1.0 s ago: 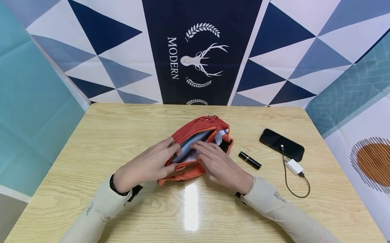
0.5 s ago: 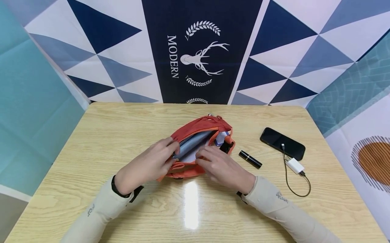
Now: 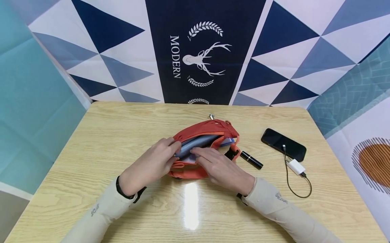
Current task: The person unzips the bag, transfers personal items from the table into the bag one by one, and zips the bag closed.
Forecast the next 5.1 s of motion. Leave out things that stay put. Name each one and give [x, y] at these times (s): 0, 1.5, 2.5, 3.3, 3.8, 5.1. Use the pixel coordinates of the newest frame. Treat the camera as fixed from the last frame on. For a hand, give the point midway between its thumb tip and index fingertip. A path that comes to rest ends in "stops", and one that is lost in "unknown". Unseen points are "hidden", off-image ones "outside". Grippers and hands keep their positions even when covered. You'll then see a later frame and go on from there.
red waist bag: [201, 144] [195, 150] [194, 152] [187, 158] stops
blue ID card holder: [227, 141] [227, 141] [226, 130] [223, 134] [227, 138] [242, 134]
left hand: [183, 156] [190, 163] [185, 162] [181, 171] [182, 170] [189, 169]
right hand: [207, 163] [200, 173] [233, 133] [224, 127] [233, 132] [258, 123]

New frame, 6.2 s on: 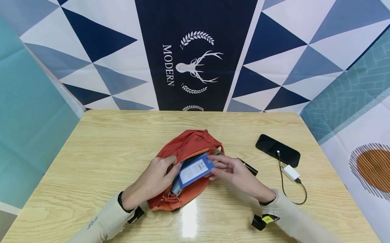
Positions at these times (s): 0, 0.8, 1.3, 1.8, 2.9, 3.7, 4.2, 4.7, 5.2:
blue ID card holder: [195, 170] [188, 174] [187, 174] [187, 170] hidden hidden hidden hidden hidden
left hand: [184, 169] [185, 172] [184, 171] [183, 170] [186, 174] [189, 177] [187, 176] [185, 175] [184, 174]
right hand: [217, 164] [203, 169] [202, 172] [199, 183] [192, 187] [193, 194] [201, 189] [235, 165] [253, 167]

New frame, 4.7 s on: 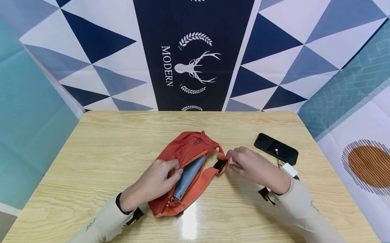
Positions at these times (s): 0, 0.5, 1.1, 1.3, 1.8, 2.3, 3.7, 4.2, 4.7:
black lipstick tube: [244, 164] [243, 164] [242, 162] [242, 163] [228, 168] [215, 165] [195, 165] hidden hidden
left hand: [185, 174] [184, 173] [182, 170] [182, 169] [180, 168] [178, 166] [182, 172] stops
right hand: [234, 163] [252, 165] [250, 167] [250, 168] [236, 172] [223, 166] [201, 170] [201, 168] [199, 174]

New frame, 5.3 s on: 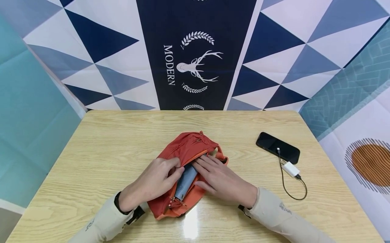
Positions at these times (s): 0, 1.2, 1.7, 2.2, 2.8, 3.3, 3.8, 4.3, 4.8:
red waist bag: [185, 163] [181, 162] [182, 162] [182, 164] [185, 168] [181, 166] [181, 164] [182, 160] [182, 149]
left hand: [187, 172] [195, 177] [193, 178] [192, 186] [183, 183] [176, 203] [178, 193] [178, 187] [181, 169]
right hand: [200, 174] [194, 196] [194, 199] [196, 208] [182, 216] [181, 209] [186, 202] [190, 191] [192, 175]

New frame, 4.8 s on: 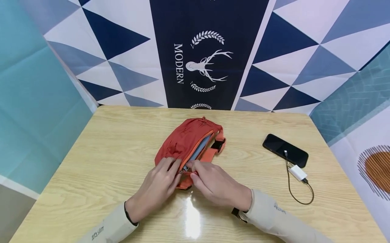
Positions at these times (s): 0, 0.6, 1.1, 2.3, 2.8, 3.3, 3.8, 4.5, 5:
red waist bag: [188, 146] [183, 138] [180, 138] [178, 138] [176, 137] [176, 139] [178, 141] [180, 144] [179, 145]
left hand: [187, 166] [187, 156] [185, 154] [182, 151] [184, 155] [185, 155] [188, 159] [191, 165] [192, 167]
right hand: [197, 173] [194, 169] [191, 168] [193, 170] [193, 170] [201, 158] [206, 151] [209, 149] [201, 162]

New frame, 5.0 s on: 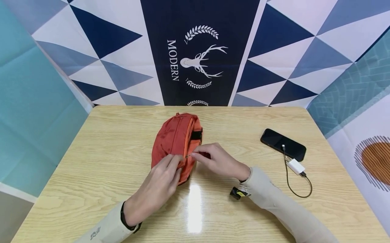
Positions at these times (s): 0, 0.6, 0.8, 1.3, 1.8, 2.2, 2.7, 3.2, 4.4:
red waist bag: [175, 143] [177, 145] [177, 146] [178, 150] [178, 153] [179, 153] [181, 154] [180, 155] [186, 146]
left hand: [189, 165] [190, 168] [190, 169] [191, 174] [191, 178] [190, 183] [187, 185] [186, 185] [175, 169]
right hand: [198, 159] [200, 157] [200, 158] [203, 153] [205, 151] [208, 148] [214, 144] [218, 142] [229, 161]

